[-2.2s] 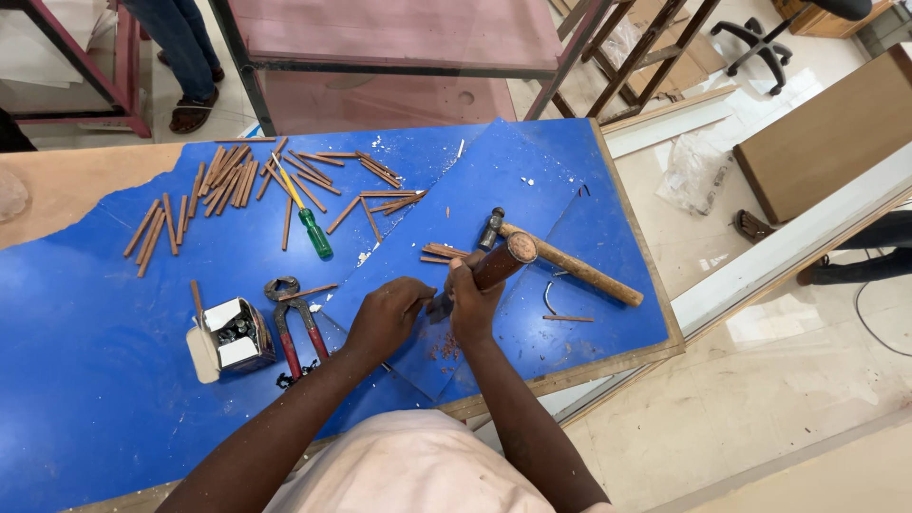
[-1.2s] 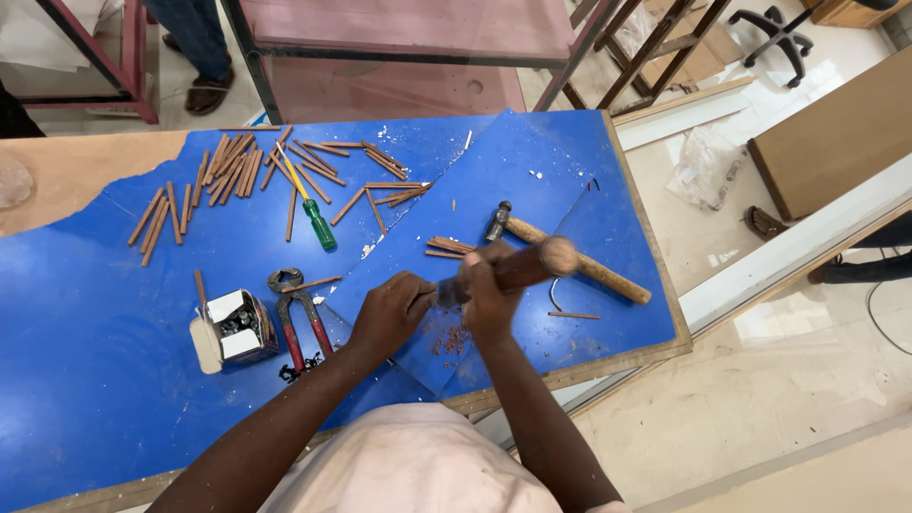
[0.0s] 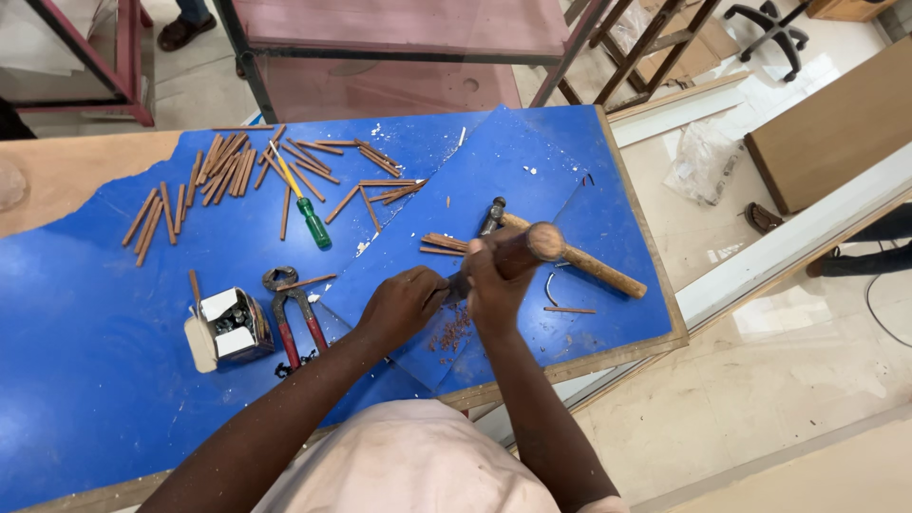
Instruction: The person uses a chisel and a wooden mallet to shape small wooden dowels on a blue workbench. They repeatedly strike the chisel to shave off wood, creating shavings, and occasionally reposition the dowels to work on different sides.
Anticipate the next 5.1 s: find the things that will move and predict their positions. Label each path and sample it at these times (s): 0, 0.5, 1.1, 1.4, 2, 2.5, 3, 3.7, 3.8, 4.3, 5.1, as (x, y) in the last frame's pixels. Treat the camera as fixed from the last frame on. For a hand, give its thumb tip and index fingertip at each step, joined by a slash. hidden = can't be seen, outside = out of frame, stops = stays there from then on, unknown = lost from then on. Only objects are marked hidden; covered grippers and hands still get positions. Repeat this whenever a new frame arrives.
wooden-handled chisel: (502, 262) (492, 268) (472, 280) (494, 269) (486, 270) (496, 268) (511, 271) (504, 269) (495, 267) (499, 269) (493, 264)
small brown wooden dowel: hidden hidden hidden (429, 309) (428, 303) (432, 292) stops
left hand: (443, 294)/(439, 287) (446, 296)/(441, 287) (440, 293)/(431, 289) (421, 303)/(418, 296) (426, 299)/(427, 290) (436, 291)/(431, 287) stops
right hand: (472, 246)/(487, 252) (458, 256)/(471, 261) (443, 267)/(452, 270) (471, 256)/(485, 257) (455, 257)/(472, 263) (469, 248)/(486, 256) (490, 249)/(505, 258) (480, 251)/(496, 257) (471, 253)/(487, 258) (473, 255)/(489, 264) (463, 252)/(478, 257)

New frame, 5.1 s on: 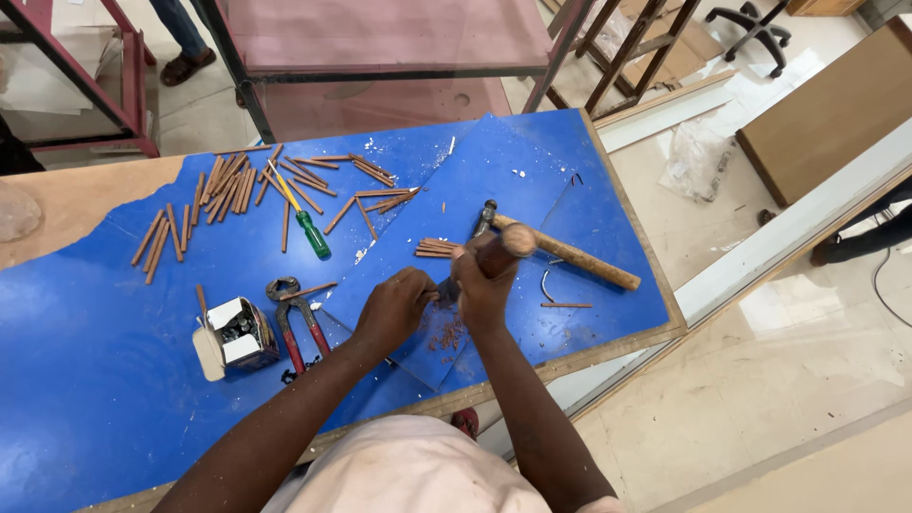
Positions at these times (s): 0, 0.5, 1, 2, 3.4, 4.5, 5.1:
wooden-handled chisel: (484, 264) (489, 268) (490, 280) (512, 373) (494, 367) (491, 344) (497, 341)
small brown wooden dowel: (430, 295) (431, 297) (425, 298) (421, 300) (436, 255) stops
left hand: (435, 295)/(428, 290) (436, 298)/(428, 293) (415, 293)/(412, 287) (400, 308)/(398, 300) (312, 337)/(314, 322) (341, 217)/(353, 217) (352, 242)/(366, 239)
right hand: (455, 254)/(470, 258) (458, 257)/(473, 260) (466, 271)/(479, 278) (490, 369)/(493, 371) (479, 347)/(481, 349) (476, 323)/(473, 329) (484, 322)/(483, 325)

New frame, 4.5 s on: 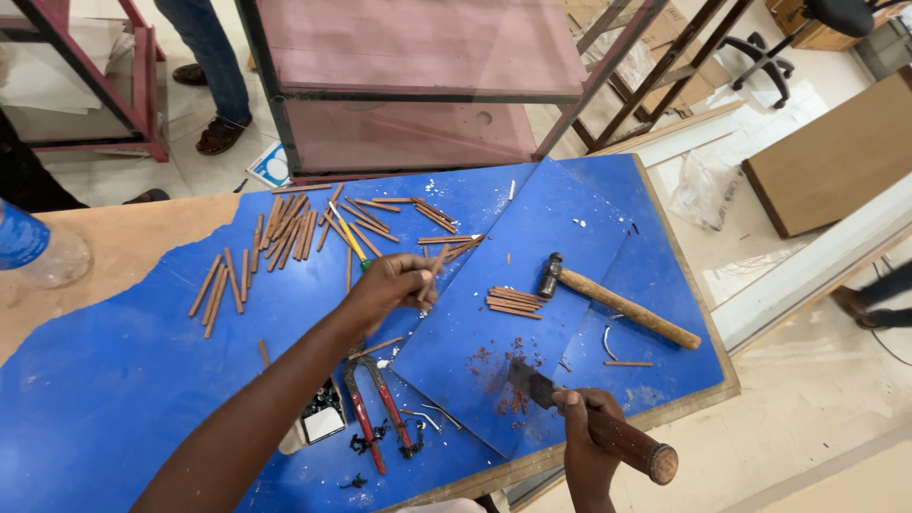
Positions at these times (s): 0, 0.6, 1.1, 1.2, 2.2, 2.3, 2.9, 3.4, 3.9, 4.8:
wooden-handled chisel: (591, 419) (594, 414) (581, 401) (584, 401) (576, 426) (575, 425) (592, 415) (553, 436) (527, 438) (550, 480)
small brown wooden dowel: (435, 268) (460, 297) (368, 295) (347, 289) stops
bunch of brown wooden dowels: (217, 289) (217, 289) (217, 289) (217, 289) (230, 267) (272, 263) (419, 350) (427, 348) (430, 352) (400, 354)
left hand: (427, 273)/(435, 270) (454, 309)/(463, 303) (368, 302)/(360, 278) (303, 285)/(273, 256) (235, 287)/(227, 276) (275, 286)/(272, 275) (430, 356)/(433, 335) (431, 352)/(427, 335) (432, 353)/(434, 332) (468, 351)/(468, 348)
right hand: (573, 394)/(568, 399) (579, 392)/(575, 394) (572, 384)/(569, 389) (575, 383)/(569, 390) (551, 396)/(552, 404) (552, 397)/(553, 405) (563, 396)/(576, 396) (531, 427)/(538, 418) (517, 441)/(515, 432) (521, 467)/(532, 462)

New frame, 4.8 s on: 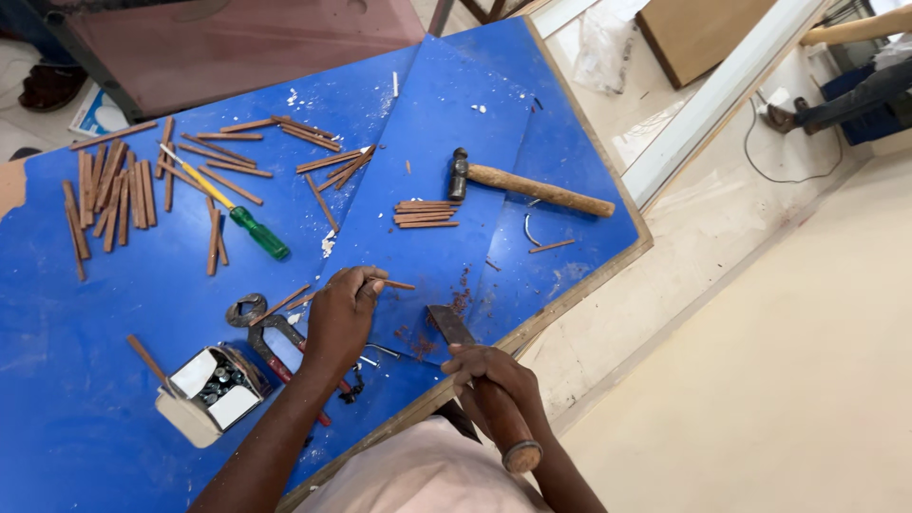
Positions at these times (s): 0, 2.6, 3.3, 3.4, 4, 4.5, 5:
wooden-handled chisel: (484, 388) (483, 264) (492, 253) (494, 255) (526, 242) stops
small brown wooden dowel: (392, 284) hidden hidden hidden (430, 275) (445, 266) (445, 265)
left hand: (380, 281)/(381, 278) (461, 265)/(457, 261) (403, 252)/(396, 253) (402, 249)/(396, 251) (423, 274)/(414, 277) (448, 268)/(443, 261) (450, 265)/(440, 260)
right hand: (455, 383)/(464, 377) (449, 261)/(468, 250) (461, 244)/(466, 248) (466, 244)/(468, 247) (498, 220)/(504, 238) stops

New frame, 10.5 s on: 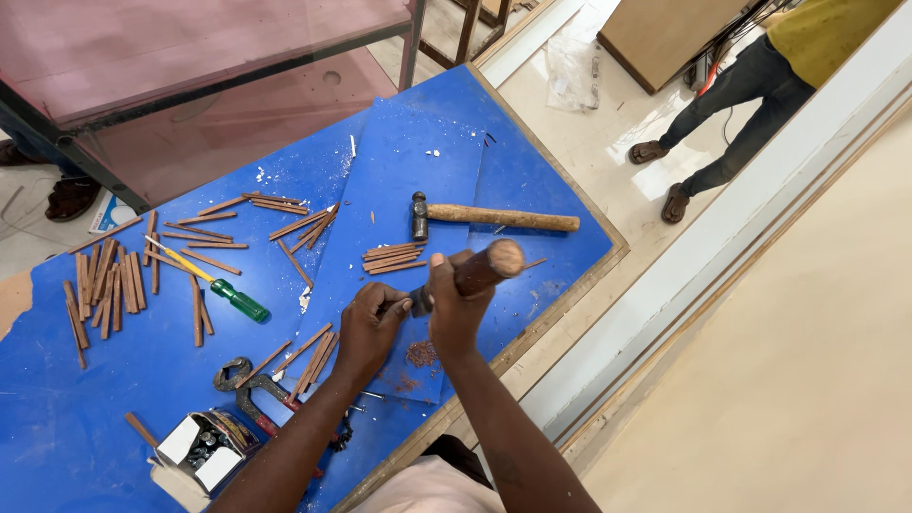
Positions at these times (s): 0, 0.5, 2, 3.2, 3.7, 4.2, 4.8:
wooden-handled chisel: (465, 278) (459, 276) (459, 276) (469, 298) (458, 305) (469, 302) (472, 300)
small brown wooden dowel: (402, 304) (400, 309) (402, 303) (396, 278) stops
small brown wooden dowel: hidden hidden hidden hidden (335, 337) (376, 330) (416, 309)
left hand: (407, 303)/(401, 305) (405, 306)/(399, 309) (410, 305)/(397, 305) (359, 312)/(345, 298) (320, 349)/(316, 349) (358, 336)/(361, 322) (413, 312)/(414, 300)
right hand: (435, 261)/(445, 277) (430, 260)/(442, 275) (432, 262)/(442, 278) (439, 284)/(445, 297) (425, 294)/(434, 306) (438, 289)/(446, 301) (438, 286)/(446, 295)

